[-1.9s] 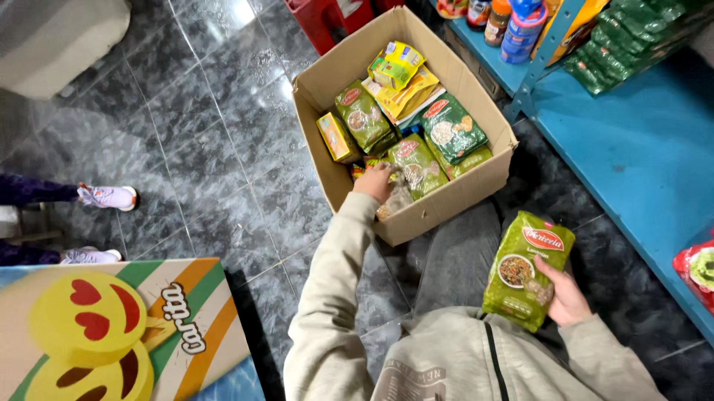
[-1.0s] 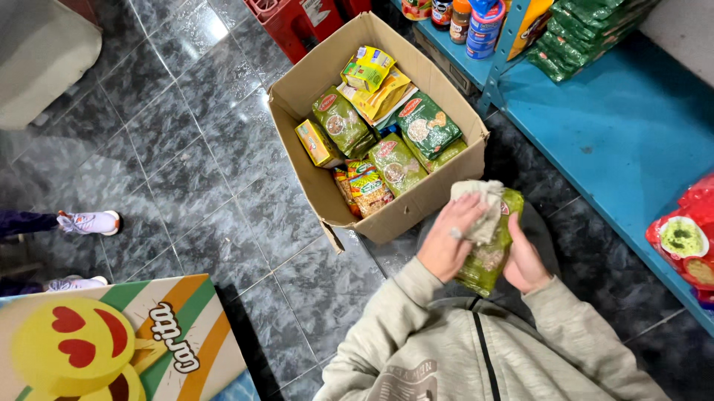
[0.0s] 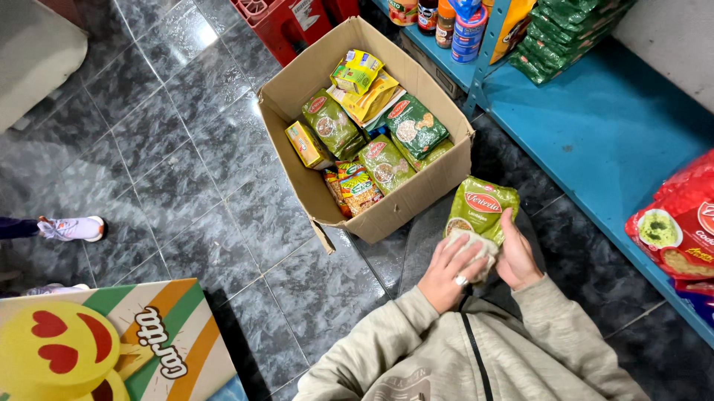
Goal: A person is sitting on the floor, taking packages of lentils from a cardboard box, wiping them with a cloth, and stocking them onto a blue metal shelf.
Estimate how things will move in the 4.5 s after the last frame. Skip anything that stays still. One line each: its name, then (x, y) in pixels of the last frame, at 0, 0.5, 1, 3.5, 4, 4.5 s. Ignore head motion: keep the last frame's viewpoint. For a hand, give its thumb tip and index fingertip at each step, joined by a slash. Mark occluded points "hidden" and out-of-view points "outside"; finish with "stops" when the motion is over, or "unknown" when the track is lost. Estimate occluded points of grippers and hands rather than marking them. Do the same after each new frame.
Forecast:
beige cleaning cloth: (473, 252) (434, 247) (366, 192) (357, 199) stops
olive-green lentil package: (480, 223) (527, 218) (539, 238) hidden hidden (582, 88)
left hand: (474, 273)/(491, 259) (425, 258)/(437, 246) (357, 192)/(361, 188) (485, 244)/(486, 235) (478, 251)/(487, 245) (478, 253)/(485, 245)
right hand: (508, 207)/(482, 200) (530, 213)/(535, 193) (533, 241)/(540, 219) unknown

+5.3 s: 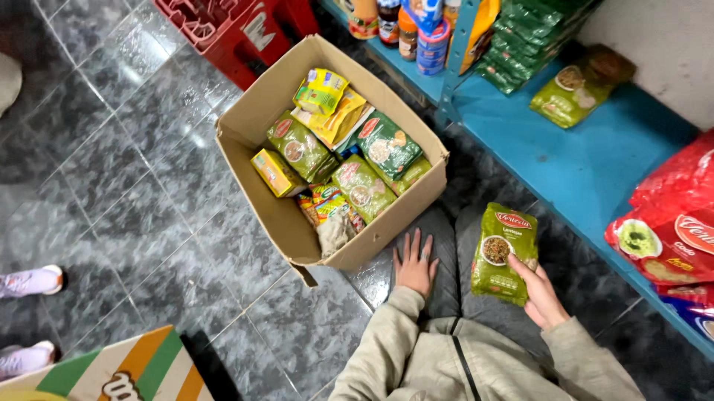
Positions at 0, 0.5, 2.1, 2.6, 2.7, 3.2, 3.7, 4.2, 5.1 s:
olive-green lentil package: (505, 254) (584, 121) hidden (549, 82) (549, 82) (549, 82) (549, 82) (549, 82) (572, 70)
olive-green lentil package: (293, 145) (293, 145) (293, 145) (293, 145) (293, 145) (293, 145) (293, 130) (414, 200) (447, 260)
left hand: (438, 257)/(433, 234) (436, 260)/(431, 236) (447, 263)/(442, 234) (307, 220)/(278, 207) (323, 216)/(295, 198) (333, 175)/(319, 169) (300, 145)/(298, 130) (407, 237)/(416, 215) (430, 251)/(448, 250)
right hand: (508, 252)/(508, 245) (583, 125)/(595, 116) unknown

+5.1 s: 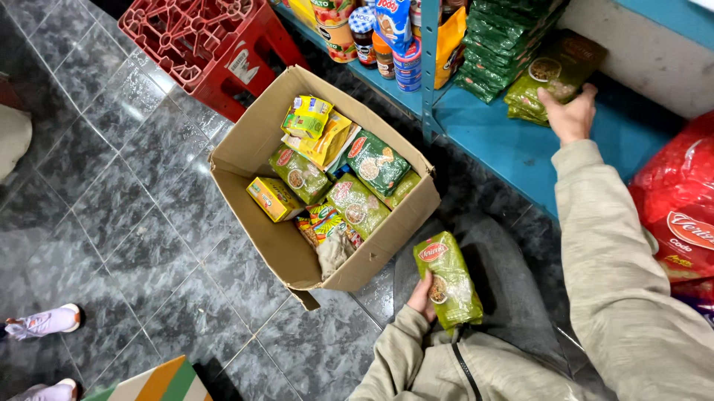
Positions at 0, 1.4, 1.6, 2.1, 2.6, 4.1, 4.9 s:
beige cleaning cloth: (334, 252) (334, 252) (334, 252) (339, 243) (328, 195) (420, 290) (354, 327)
olive-green lentil package: (553, 78) (532, 91) stops
olive-green lentil package: (447, 281) (437, 279) (441, 280) (455, 275) (442, 286) (435, 280) (406, 281)
left hand: (429, 271)/(448, 267) (459, 292)/(456, 266) (470, 291)/(454, 263) (348, 233)/(344, 228) (327, 244)/(331, 237) (435, 324)/(443, 300) (342, 350)/(325, 304)
right hand: (543, 90)/(583, 83) (487, 216)/(481, 209) (464, 263)/(452, 274) (470, 248)/(461, 246) (465, 253)/(448, 243) (467, 254)/(439, 247) (442, 236)/(419, 222)

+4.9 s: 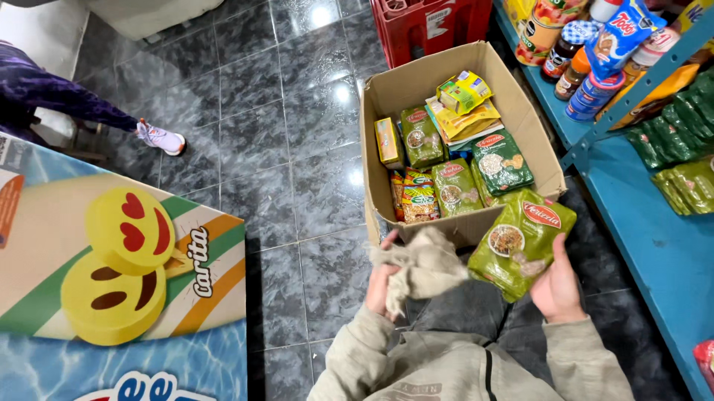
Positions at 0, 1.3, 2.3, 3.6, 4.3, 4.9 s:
beige cleaning cloth: (422, 267) (471, 280) (434, 235) (500, 291) (453, 190) (432, 210)
olive-green lentil package: (521, 243) (467, 245) (498, 290) (572, 256) (617, 273) (603, 283)
left hand: (407, 276)/(408, 236) (474, 311)/(480, 273) (421, 235)/(437, 230) (501, 323)/(503, 284) (457, 217)/(456, 191) (441, 198)/(417, 215)
right hand: (561, 237)/(535, 219) (491, 247)/(471, 251) (525, 277)/(507, 268) (602, 258)/(590, 242) (659, 276)/(643, 255) (643, 283)/(631, 264)

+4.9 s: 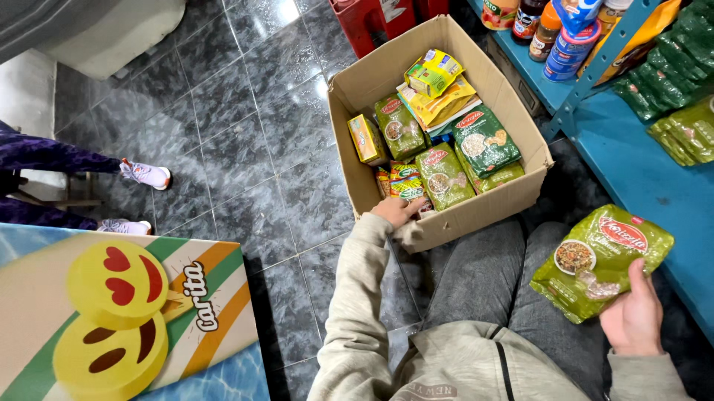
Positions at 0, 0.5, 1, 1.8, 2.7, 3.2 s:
olive-green lentil package: (601, 263) (603, 268) (585, 268) (557, 274) stops
left hand: (423, 195)/(403, 217) (413, 184)/(410, 179) (383, 238)/(375, 215) (426, 239)/(411, 203) (421, 233)/(402, 206) (466, 235)/(457, 207)
right hand: (643, 259)/(629, 238) (645, 264)/(631, 243) (626, 262)/(610, 244) (593, 266)/(577, 249) (589, 268)/(571, 249) (579, 270)/(571, 252)

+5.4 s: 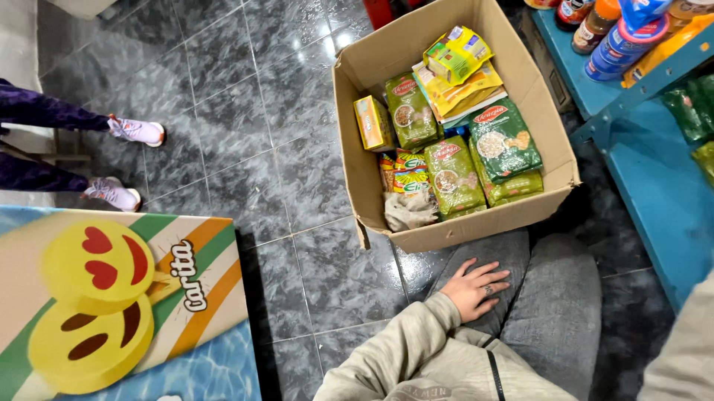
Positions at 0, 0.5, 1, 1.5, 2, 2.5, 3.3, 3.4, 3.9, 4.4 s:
beige cleaning cloth: (408, 211) (408, 211) (408, 211) (408, 211) (419, 206) (429, 203) (519, 340) (520, 326) (542, 292) (420, 176)
olive-green lentil package: (453, 176) (453, 176) (452, 175) (447, 160) (510, 292) (505, 290) (511, 272) (511, 273) (495, 301) (571, 312)
left hand: (499, 300)/(510, 285) (443, 165)/(442, 164) (448, 159)/(433, 161) (430, 144)/(419, 135) (463, 184)/(459, 192) (428, 195)/(424, 190) (510, 392)/(530, 389) (519, 364)/(546, 371) (528, 309)/(549, 284) (420, 190)/(419, 169)
right hand: (687, 159)/(689, 144) (532, 283)/(539, 262) (534, 281)/(538, 265) (531, 268)/(532, 258) (565, 278)/(498, 255) (561, 276)/(488, 253) (555, 265)/(476, 256) (556, 266)/(475, 259) (578, 264)/(508, 248) (619, 305)/(562, 269)

